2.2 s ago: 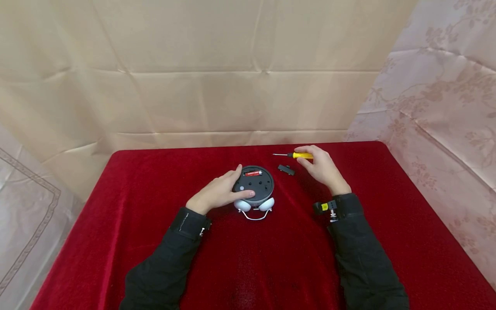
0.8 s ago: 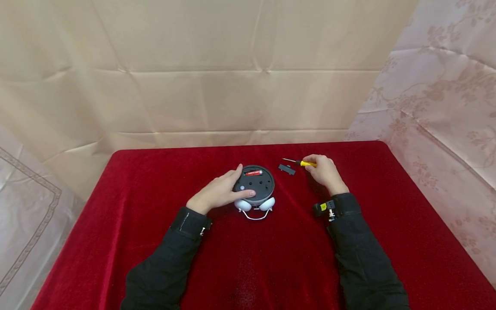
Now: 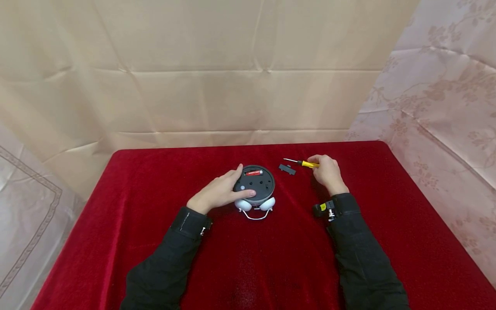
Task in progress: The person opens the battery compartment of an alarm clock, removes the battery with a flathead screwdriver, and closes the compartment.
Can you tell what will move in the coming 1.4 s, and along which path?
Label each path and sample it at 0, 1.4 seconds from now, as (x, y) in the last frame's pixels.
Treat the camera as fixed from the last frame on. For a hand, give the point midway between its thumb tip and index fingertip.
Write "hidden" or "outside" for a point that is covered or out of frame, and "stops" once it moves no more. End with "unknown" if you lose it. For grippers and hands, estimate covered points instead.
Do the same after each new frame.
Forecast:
right hand: (313, 165) (290, 154)

